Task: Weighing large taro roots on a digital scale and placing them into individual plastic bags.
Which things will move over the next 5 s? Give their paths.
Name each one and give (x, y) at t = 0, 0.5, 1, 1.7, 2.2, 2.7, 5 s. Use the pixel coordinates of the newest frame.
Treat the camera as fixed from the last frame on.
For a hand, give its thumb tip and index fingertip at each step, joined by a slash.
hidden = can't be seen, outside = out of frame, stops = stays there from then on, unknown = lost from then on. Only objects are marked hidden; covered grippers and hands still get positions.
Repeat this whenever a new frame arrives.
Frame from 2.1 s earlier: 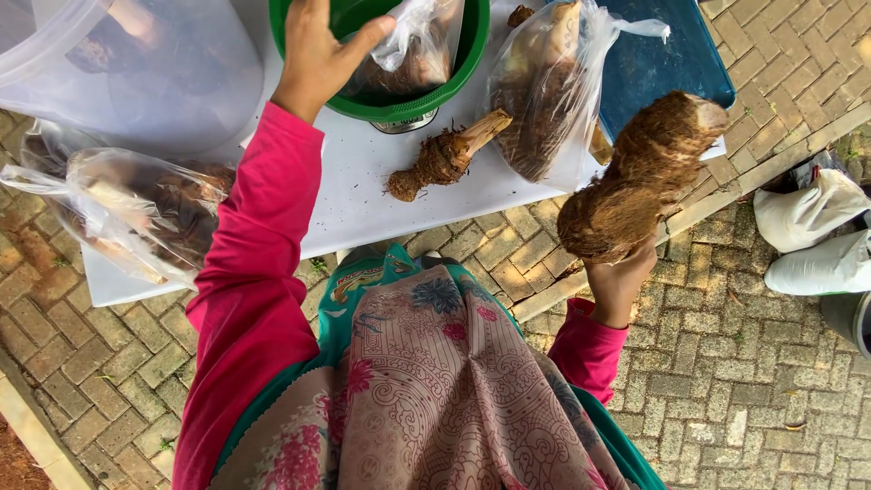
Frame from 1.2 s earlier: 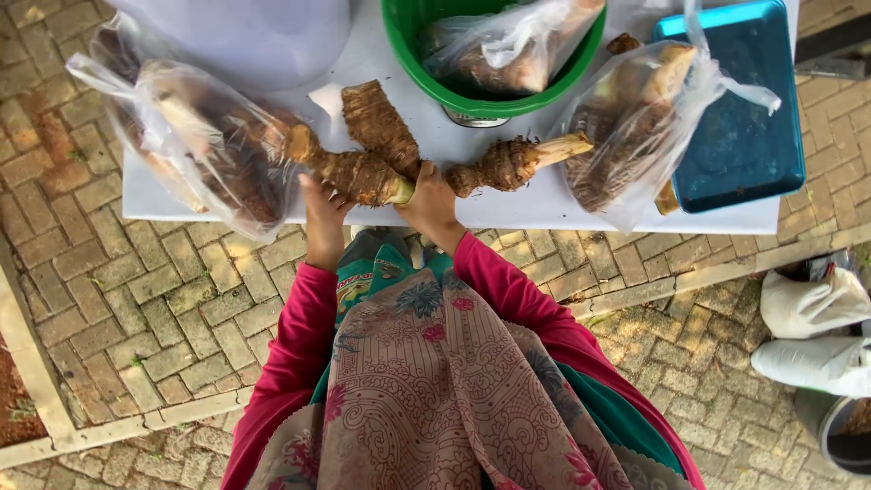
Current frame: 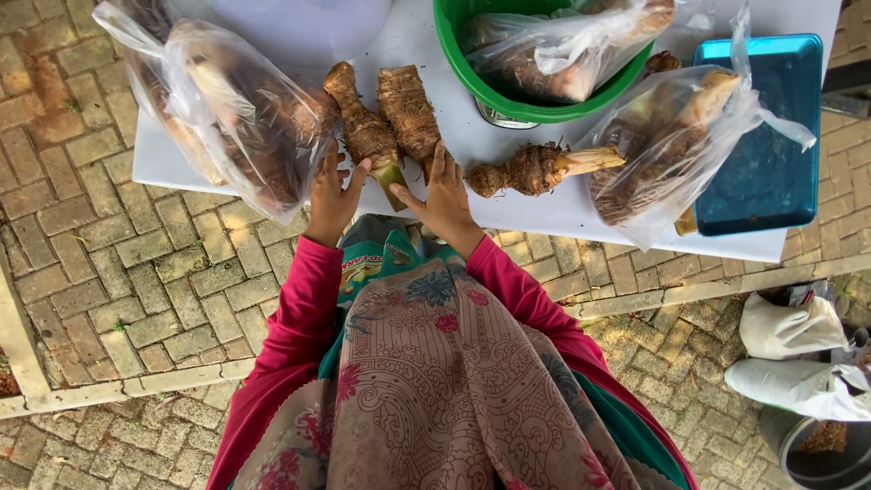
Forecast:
taro root with green stem: (366, 135) (344, 150) stops
taro root with blunt cut end: (410, 117) (359, 138) stops
large plastic bag of taro: (248, 120) (248, 120) (248, 120) (239, 130) (222, 148) (190, 204) (627, 93)
small knotted bag of taro: (561, 52) (561, 52) (561, 52) (561, 52) (502, 79) (519, 83) hidden
left hand: (369, 165)/(334, 140) (363, 163)/(345, 135) (397, 152)/(394, 126) (222, 78)/(196, 93) (183, 134)/(183, 160) (157, 231)/(171, 237) (613, 113)/(608, 84)
right hand: (394, 190)/(446, 142) (463, 169)/(473, 148) (611, 59)/(636, 37) (579, 81)/(624, 24) (597, 79)/(597, 59) (613, 82)/(614, 64) unknown

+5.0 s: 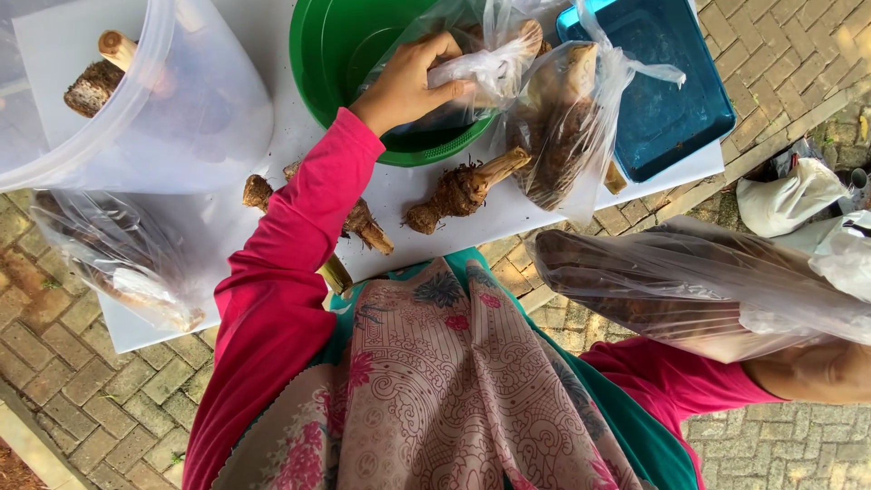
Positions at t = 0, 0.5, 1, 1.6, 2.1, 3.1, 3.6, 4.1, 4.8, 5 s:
large plastic bag of taro: (463, 68) (485, 54) (373, 90) stops
small knotted bag of taro: hidden hidden hidden (421, 241) (418, 258) (181, 373) outside outside outside outside
left hand: (468, 87)/(451, 64) (462, 101)/(452, 42) (387, 140)/(385, 121) (216, 231)/(216, 227) (248, 228)/(237, 219) (276, 232)/(236, 218) (196, 282)/(182, 277) (167, 316)/(180, 308) (152, 335)/(167, 313) (155, 335)/(169, 312)

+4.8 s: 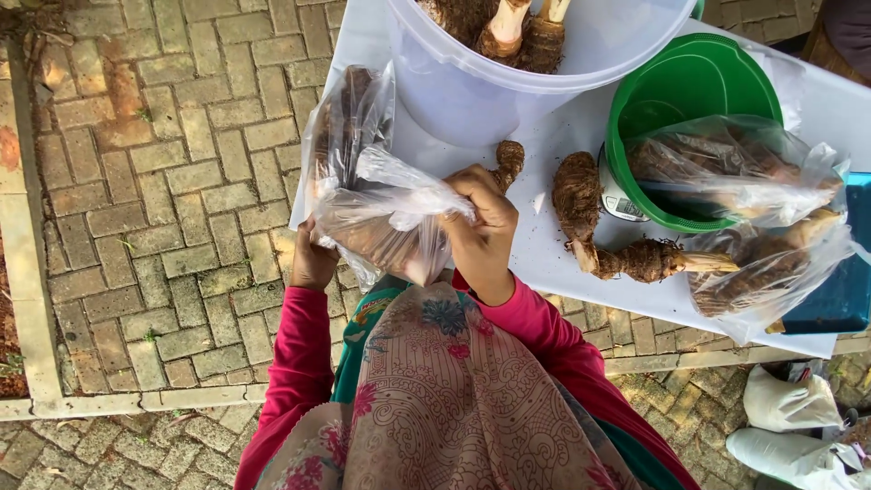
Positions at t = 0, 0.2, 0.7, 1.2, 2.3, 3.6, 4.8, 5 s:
small knotted bag of taro: (388, 220) (386, 215) (413, 204) (451, 181) (463, 171) (451, 175) (447, 181) (468, 178)
narrow plastic bag of taro: (347, 139) (353, 133) (355, 129) (371, 143) stops
left hand: (308, 221)/(324, 208) (311, 222)/(328, 209) (320, 218)/(333, 213) (341, 201)/(304, 178) (443, 212)/(402, 141) (449, 232)/(441, 190) (445, 235)/(443, 195) (452, 239)/(451, 199)
right hand: (436, 203)/(440, 191) (440, 201)/(443, 190) (500, 167)/(500, 165) (530, 171)/(532, 166) (512, 186)/(514, 178) (514, 180)/(515, 165) (492, 189)/(491, 180) (519, 181)/(517, 172)

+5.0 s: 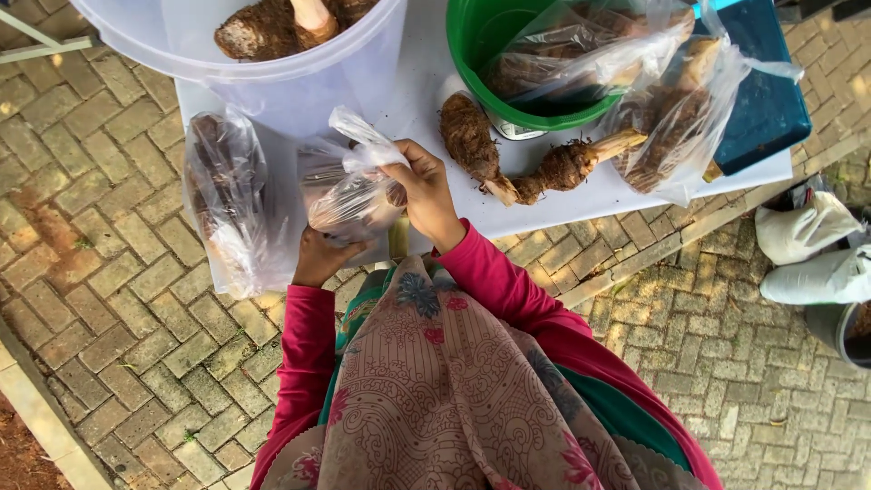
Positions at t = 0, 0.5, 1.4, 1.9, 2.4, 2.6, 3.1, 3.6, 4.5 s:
left hand: (371, 244)/(353, 208) (363, 244)/(336, 213) (360, 242)/(318, 210) (358, 243)/(319, 213) (358, 244)/(321, 216) (358, 244)/(322, 217) (358, 244)/(321, 217) (354, 242)/(282, 198) (353, 224)/(327, 189)
right hand: (385, 165)/(379, 158) (373, 171)/(369, 160) (364, 176)/(359, 165) (361, 178)/(357, 166) (361, 179)/(356, 166) (362, 178)/(357, 166) (363, 178)/(357, 167) (383, 169)/(369, 153) (396, 182)/(378, 169)

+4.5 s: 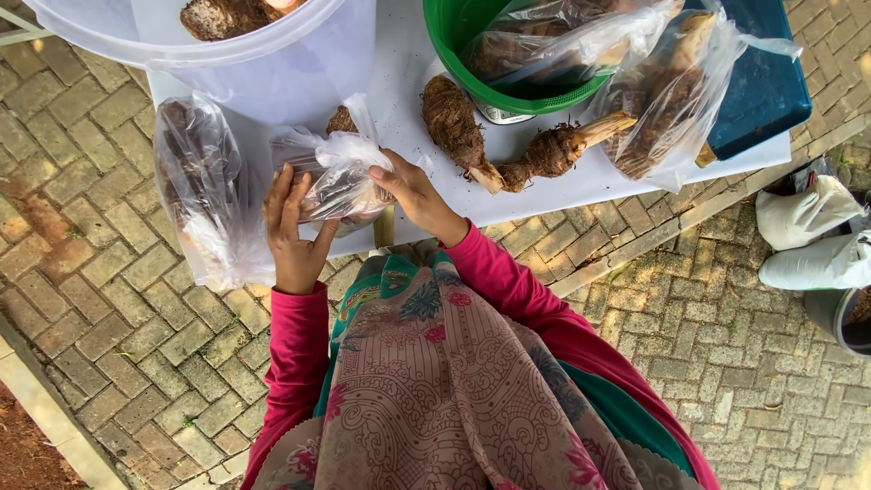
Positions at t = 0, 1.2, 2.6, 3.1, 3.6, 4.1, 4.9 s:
large plastic bag of taro: (565, 41) (565, 41) outside (638, 7) (674, 6) (698, 13) (683, 12)
small knotted bag of taro: (335, 177) (361, 178) stops
left hand: (337, 214)/(306, 177) (371, 213)/(350, 186) (571, 59)/(584, 38) (611, 50)/(599, 35) outside (623, 110)/(610, 123) (550, 106)/(601, 7)
right hand: (378, 170)/(361, 156) (382, 214)/(410, 163) (641, 34)/outside (632, 33)/(646, 15) outside/(673, 17) (779, 15)/(763, 0) (694, 88)/(684, 58)

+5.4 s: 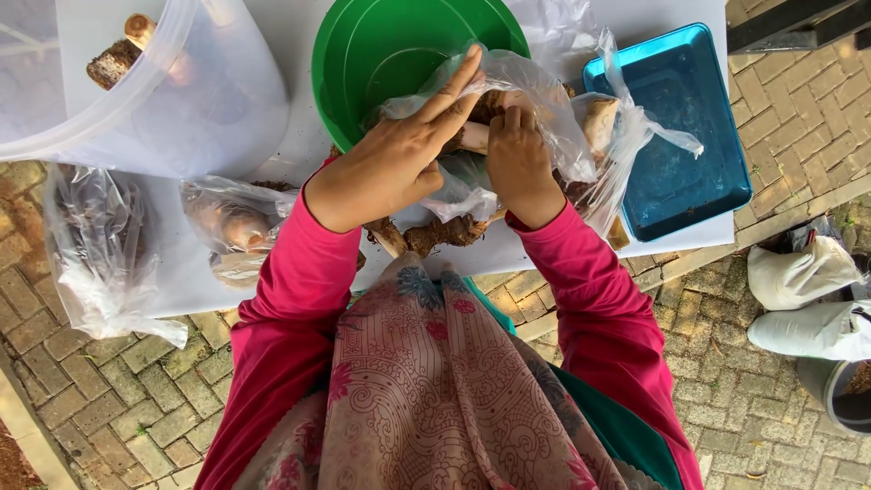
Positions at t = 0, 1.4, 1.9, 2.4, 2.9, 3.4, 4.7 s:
large plastic bag of taro: (483, 120) (459, 89) (430, 116) (394, 90) (418, 92) stops
green plastic bowl: (419, 71) (453, 45) (424, 66) (401, 80) (412, 96) stops
large taro root with pale stem: (501, 106) (482, 79) (416, 110) (426, 58) (481, 45) (745, 104) (673, 124)
left hand: (425, 163)/(481, 76) (413, 60)/(361, 23) (363, 101)/(355, 85) (344, 126)/(333, 103) (347, 120)/(315, 61) (372, 117)/(357, 65) (338, 98)/(360, 91)
right hand: (497, 142)/(502, 125) (466, 87)/(480, 60) (403, 124)/(408, 87) (442, 80)/(441, 42) (527, 50)/(559, 12) (848, 212)/outside (704, 180)/(690, 176)

